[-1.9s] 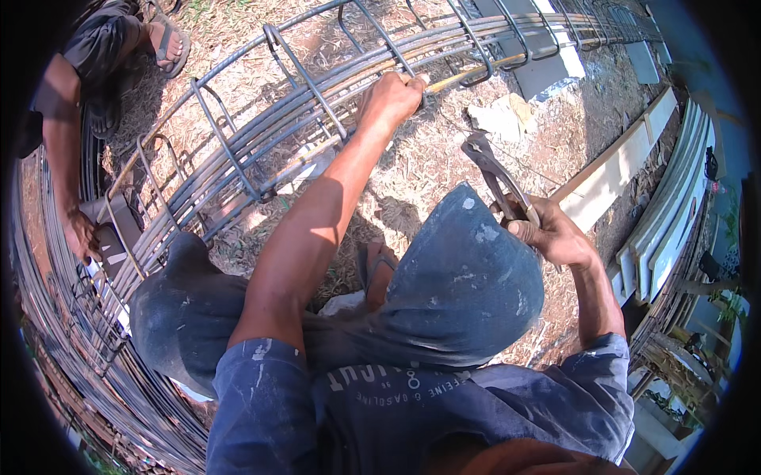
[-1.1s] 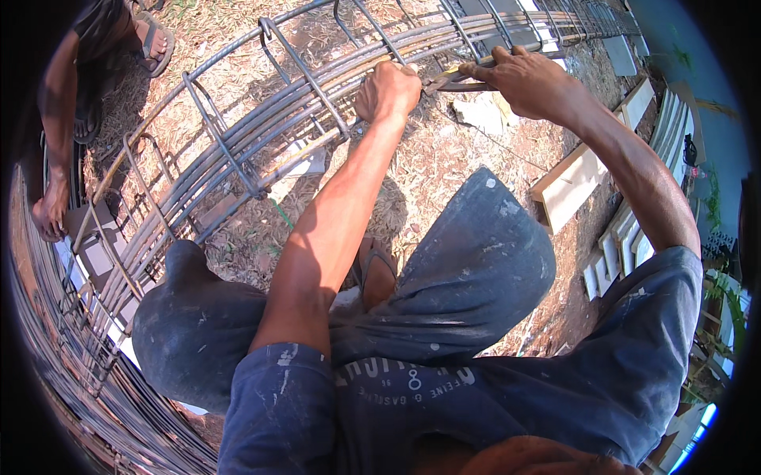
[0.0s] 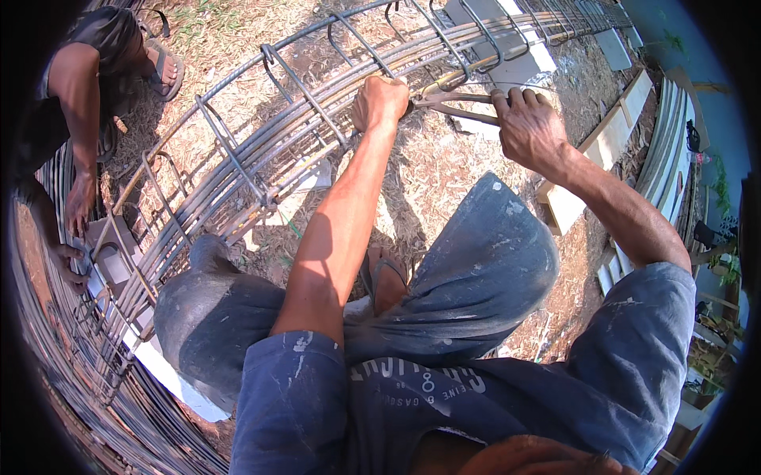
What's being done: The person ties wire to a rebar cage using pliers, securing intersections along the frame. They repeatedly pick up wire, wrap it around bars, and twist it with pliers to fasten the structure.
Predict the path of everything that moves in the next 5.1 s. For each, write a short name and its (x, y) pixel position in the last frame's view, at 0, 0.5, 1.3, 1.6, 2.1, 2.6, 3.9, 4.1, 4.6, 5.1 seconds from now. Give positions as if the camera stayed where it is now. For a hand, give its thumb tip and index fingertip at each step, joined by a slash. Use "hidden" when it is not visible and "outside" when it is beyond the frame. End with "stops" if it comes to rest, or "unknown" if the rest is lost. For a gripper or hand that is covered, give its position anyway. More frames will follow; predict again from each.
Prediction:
rusty steel pliers: (459, 107) (442, 133) (483, 119) (483, 138) (484, 132) (492, 118) (465, 169) stops
thin tie wire piece: hidden hidden hidden hidden hidden hidden (446, 146) (464, 130) (537, 73) (449, 90)
left hand: (399, 85)/(389, 95) (389, 86)/(384, 96) (470, 114)/(472, 105) (475, 132)/(483, 124) (479, 135)/(490, 109) (478, 114)/(484, 95) (457, 137)/(445, 138) (487, 98)/(481, 102) (546, 32)/(542, 45) (453, 85)/(441, 57)
right hand: (509, 123)/(504, 101) (454, 161)/(465, 181) (482, 144)/(490, 106) (490, 162)/(490, 154) (488, 154)/(485, 150) (499, 142)/(508, 88) (473, 181)/(467, 168) (462, 138)/(444, 132) (542, 98)/(528, 90) (450, 102)/(442, 100)

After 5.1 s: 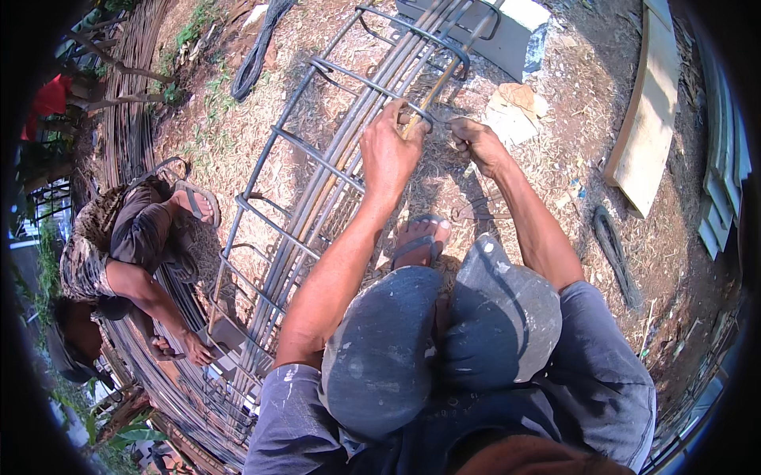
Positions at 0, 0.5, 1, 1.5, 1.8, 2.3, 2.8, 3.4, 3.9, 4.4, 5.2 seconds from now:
thin tie wire piece: (438, 121) (417, 120) (422, 122) (416, 123) (415, 130) (415, 129) (412, 133) (418, 126) stops
left hand: (427, 127)/(400, 99) (428, 126)/(401, 105) (419, 128)/(421, 124) (414, 127)/(408, 107) (406, 129)/(399, 110) (401, 140)/(394, 130) (382, 144)/(378, 138) (405, 123)/(393, 124) (403, 119)/(396, 115) (409, 117)/(398, 118) (405, 127)/(402, 124)
right hand: (453, 126)/(445, 126) (415, 116)/(408, 114) (416, 111)/(417, 121) (422, 127)/(412, 128) (418, 136)/(414, 127) (415, 135)/(418, 123) (419, 135)/(425, 121) (419, 134)/(427, 131) (426, 130)/(433, 127) (425, 128)/(429, 130) (421, 130)/(426, 128)

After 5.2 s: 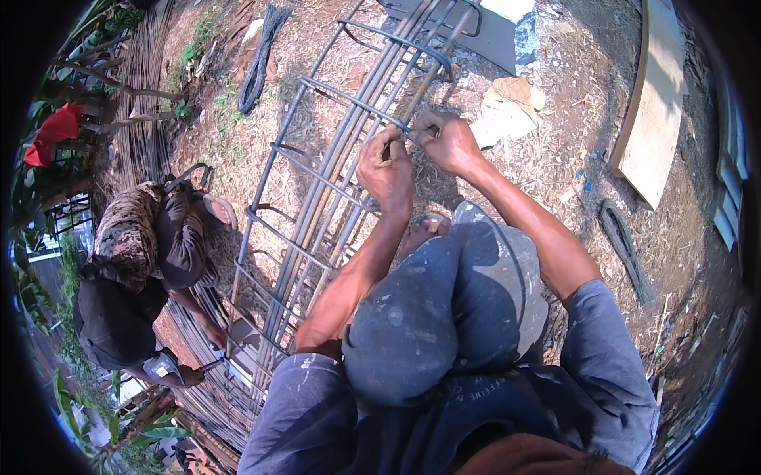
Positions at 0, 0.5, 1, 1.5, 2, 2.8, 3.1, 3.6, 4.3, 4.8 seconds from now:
rusty steel pliers: hidden hidden (496, 199) (485, 195) (486, 206) (485, 84) (442, 105) (440, 107) (465, 143) (472, 158)
thin tie wire piece: (409, 134) (410, 127) (415, 110) (417, 132) (417, 132) (417, 132) hidden hidden hidden hidden
left hand: (396, 135)/(393, 132) (402, 128)/(390, 105) (415, 129)/(398, 90) (331, 68)/(310, 58) (303, 119)/(290, 128) (376, 108)/(370, 111) (384, 109)/(378, 96) (392, 118)/(389, 105) (381, 112)/(372, 99) (318, 89)/(309, 87)
right hand: (415, 135)/(420, 132) (416, 135)/(418, 136) (426, 103)/(426, 103) (498, 207)/(485, 187) (522, 206)/(509, 193) (537, 99)/(494, 72) (503, 84)/(451, 83) (481, 81)/(449, 83) (479, 160)/(493, 155) (467, 168)/(489, 183)

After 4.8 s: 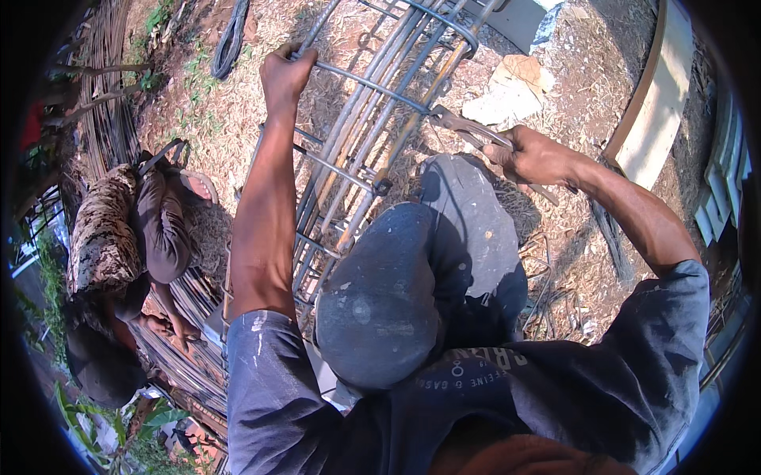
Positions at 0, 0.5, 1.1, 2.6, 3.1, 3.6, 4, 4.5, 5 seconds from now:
rusty steel pliers: (485, 140) (473, 140) (490, 168) (524, 94) (526, 132) (532, 126) (537, 148) (505, 135) (468, 123)
thin tie wire piece: hidden hidden hidden hidden hidden hidden (506, 137) (529, 142) (517, 137)
left hand: (313, 51)/(299, 48) (314, 16)/(307, 24) (327, 53)/(311, 35) (517, 75)/(509, 64) (532, 144)/(543, 124) (529, 141)/(526, 134) (501, 147)/(505, 133) (519, 144)/(522, 140) (505, 150)/(501, 133)
right hand: (483, 153)/(499, 167) (481, 161)/(487, 160) (484, 169)/(488, 196) (559, 79)/(514, 41) (547, 166)/(549, 162) (563, 138)/(553, 128) (570, 161)/(574, 152) (562, 146)/(564, 114) (533, 144)/(532, 144)

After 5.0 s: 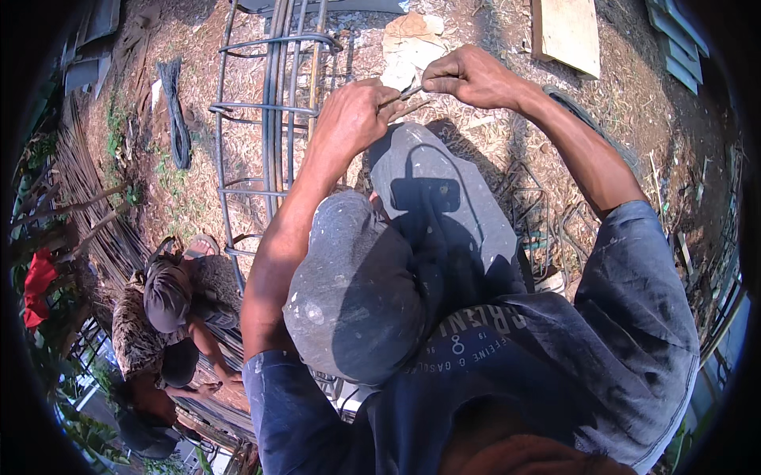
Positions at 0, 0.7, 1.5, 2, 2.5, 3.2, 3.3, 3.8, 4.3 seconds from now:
thin tie wire piece: (410, 89) (514, 108) (391, 19) (308, 9) (355, 32) (312, 29) (309, 35) (308, 26) (348, 12)
left hand: (400, 106)/(392, 95) (472, 115)/(472, 81) (357, 64)/(332, 48) (225, 112)/(233, 128) (219, 138)/(215, 145) (240, 44)/(230, 57) (239, 48)/(229, 61) (235, 51)/(227, 63) (295, 45)/(275, 48)
right hand: (423, 86)/(430, 87) (526, 122)/(514, 112) (424, 43)/(422, 49) (351, 22)/(349, 26) (382, 51)/(379, 54) (329, 42)/(325, 42) (329, 45)/(323, 43) (333, 41)/(322, 38) (370, 33)/(368, 34)

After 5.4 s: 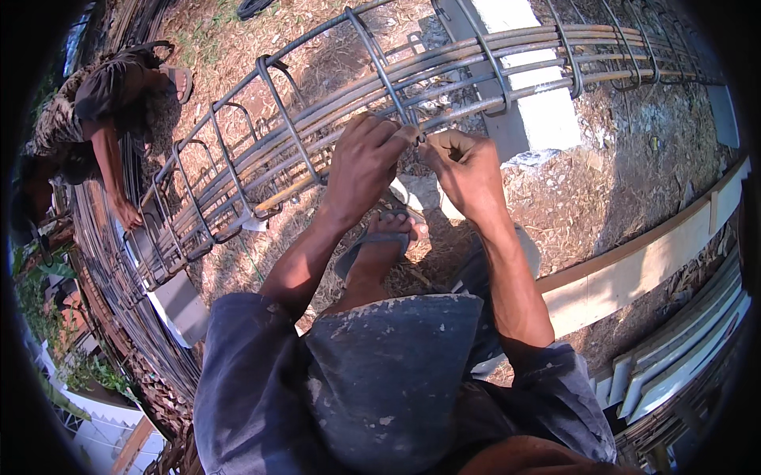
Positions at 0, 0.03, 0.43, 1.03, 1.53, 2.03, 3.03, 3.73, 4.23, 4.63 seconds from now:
rusty steel pliers: (376, 193) (376, 193) (376, 193) (376, 193) (376, 193) (360, 170) (488, 163) (475, 151) (488, 155) (457, 211)
left hand: (398, 148)/(410, 131) (399, 146)/(413, 129) (415, 149)/(415, 127) (418, 140)/(414, 129) (355, 58)/(356, 20) (307, 154)/(301, 136) (392, 2)/outside (369, 3)/(370, 0) (372, 2)/(371, 5) outside
right hand: (426, 145)/(433, 155) (424, 146)/(432, 157) (430, 165)/(434, 157) (430, 136)/(437, 130) (437, 125)/(424, 136) (380, 180)/(381, 179) (504, 204)/(504, 142) (516, 162)/(462, 129) (515, 163)/(465, 129) (453, 203)/(440, 205)

